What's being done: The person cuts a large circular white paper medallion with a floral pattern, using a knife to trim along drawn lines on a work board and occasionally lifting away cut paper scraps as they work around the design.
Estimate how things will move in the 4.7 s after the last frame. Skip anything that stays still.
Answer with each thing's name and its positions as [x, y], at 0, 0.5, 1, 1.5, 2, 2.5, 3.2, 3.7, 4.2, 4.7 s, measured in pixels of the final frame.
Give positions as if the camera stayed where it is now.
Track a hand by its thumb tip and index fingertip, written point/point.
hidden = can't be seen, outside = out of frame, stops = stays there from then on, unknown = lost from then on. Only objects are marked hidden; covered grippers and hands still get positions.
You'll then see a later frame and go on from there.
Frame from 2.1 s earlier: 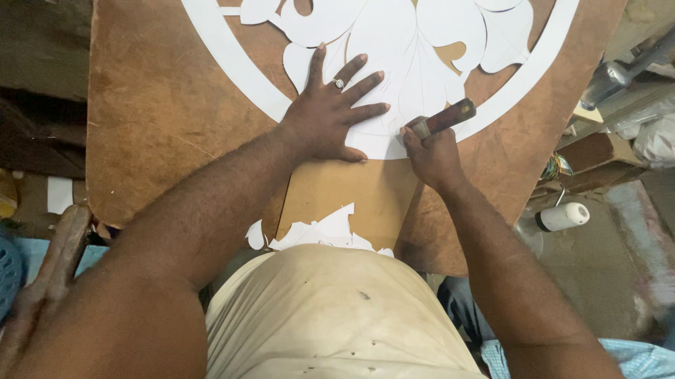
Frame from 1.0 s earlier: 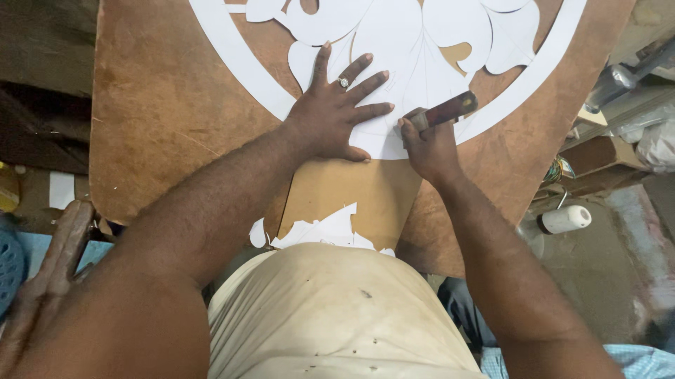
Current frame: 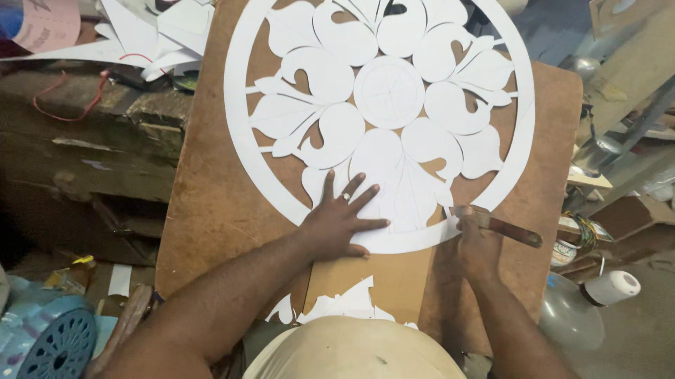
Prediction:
white floral paper medallion: [388, 93] [388, 99] [460, 114] [494, 131] [480, 97] [472, 86] [470, 86] [469, 86] [468, 93] [460, 121]
red-handled knife: [498, 226] [525, 221] [511, 284] [487, 280] [506, 252] [520, 240] [555, 265] [493, 216] [468, 190] [456, 173]
left hand: [367, 260]/[387, 225] [359, 267]/[389, 233] [337, 223]/[378, 196] [370, 223]/[381, 192] [394, 218]/[399, 181] [399, 217]/[401, 177] [398, 217]/[399, 177] [398, 218]/[398, 179] stops
right hand: [467, 212]/[461, 213] [507, 208]/[494, 212] [484, 273]/[469, 270] [462, 270]/[449, 271] [484, 242]/[468, 249] [491, 228]/[475, 235] [529, 243]/[520, 244] [463, 201]/[455, 200] [434, 181]/[428, 186] [421, 171]/[417, 176]

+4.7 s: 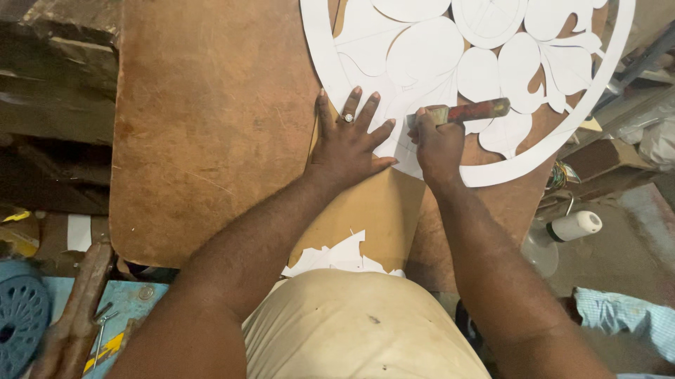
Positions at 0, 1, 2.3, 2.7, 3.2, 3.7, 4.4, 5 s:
white floral paper medallion: [475, 47] [460, 66] [461, 69] [463, 65] stops
red-handled knife: [461, 113] [462, 106] [453, 113] [451, 116] [452, 120] [455, 126] [461, 131] [461, 139]
right hand: [421, 110]/[415, 116] [418, 108]/[412, 118] [414, 119]/[412, 123] [414, 125]/[413, 130] [416, 129]/[416, 134] [419, 135]/[417, 137] [421, 138]/[418, 144] [421, 141]/[417, 150]

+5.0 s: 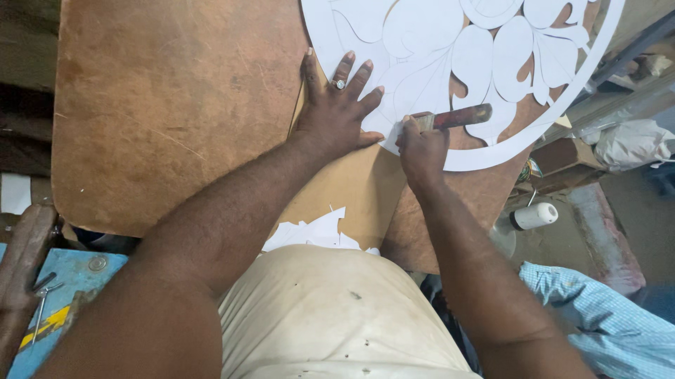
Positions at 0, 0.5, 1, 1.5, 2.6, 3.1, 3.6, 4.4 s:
white floral paper medallion: [462, 40] [475, 24] outside outside [490, 83] [486, 83] stops
red-handled knife: [447, 119] [447, 122] [443, 142] [393, 150] [419, 74] [415, 73] [418, 69] [416, 66]
left hand: [380, 139]/[378, 88] [380, 138]/[378, 86] [368, 135]/[371, 94] [354, 106]/[357, 58] [340, 131]/[352, 29] stops
right hand: [407, 118]/[402, 127] [407, 121]/[398, 135] [425, 124]/[427, 104] [381, 123]/[381, 95] [374, 75]/[372, 83] stops

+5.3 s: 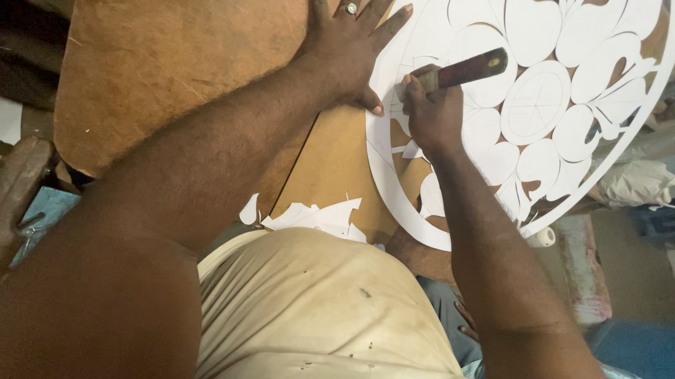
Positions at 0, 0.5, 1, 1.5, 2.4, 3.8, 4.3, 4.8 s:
red-handled knife: [456, 74] [451, 83] [448, 88] [435, 92] [456, 105] [456, 122] [456, 124] [448, 130]
small white paper scrap: hidden hidden hidden hidden hidden [403, 104] [390, 142] hidden
left hand: [369, 119]/[402, 10] [372, 119]/[403, 9] [371, 118]/[404, 10] [373, 118]/[405, 6] [372, 121]/[402, 10] [407, 78]/[399, 73] [380, 149]/[379, 141] [382, 131]/[387, 103]
right hand: [408, 76]/[405, 82] [405, 86]/[403, 95] [403, 95]/[400, 104] [398, 100]/[399, 102] [417, 95]/[412, 99] [423, 103]/[416, 100] [422, 106]/[415, 103] [415, 112]/[409, 108]

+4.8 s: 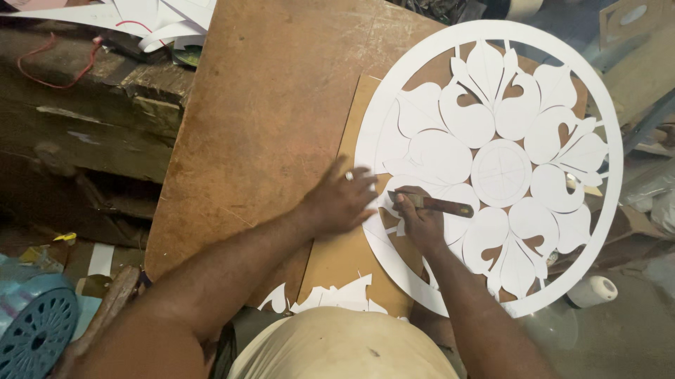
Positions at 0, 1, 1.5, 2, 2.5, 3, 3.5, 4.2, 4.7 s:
white floral paper medallion: [500, 173] [502, 226] [496, 226] stops
red-handled knife: [432, 203] [449, 172] [445, 169] [445, 164] [445, 163] [443, 167] [440, 172] [437, 178] [434, 187]
left hand: [374, 215]/[373, 194] [372, 261]/[380, 198] [364, 261]/[373, 193] stops
right hand: [400, 195]/[397, 193] [414, 166]/[405, 182] [411, 162]/[401, 181] [410, 160]/[402, 175] [409, 162]/[404, 174] [406, 168]/[401, 181] [405, 172]/[400, 181] [401, 179]/[398, 186] [398, 188]/[396, 194]

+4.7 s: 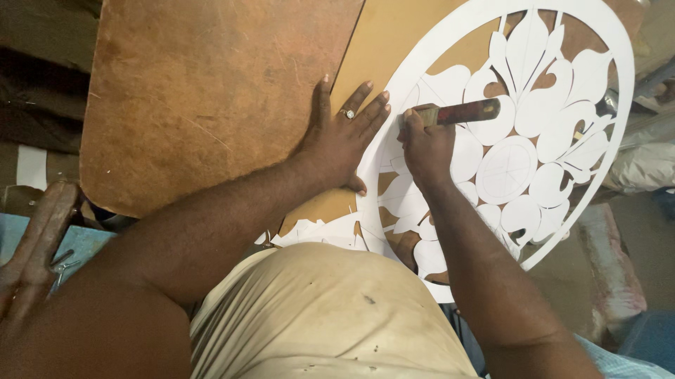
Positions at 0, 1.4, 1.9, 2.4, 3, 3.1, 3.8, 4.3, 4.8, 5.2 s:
white floral paper medallion: [506, 171] [506, 171] hidden hidden [514, 169] [517, 168] [524, 170] [507, 146] [460, 86] [453, 62]
red-handled knife: [451, 115] [438, 142] [433, 151] [428, 161] [431, 169] [452, 171] [470, 175] [523, 222] [520, 253] [545, 223]
right hand: [409, 111]/[404, 120] [397, 141]/[395, 146] [394, 150]/[392, 155] [391, 161]/[389, 167] [396, 166]/[394, 168] [412, 159]/[408, 160] [439, 156]/[431, 152] [507, 196]/[489, 192] [477, 242]/[494, 233] [536, 209]/[524, 207]

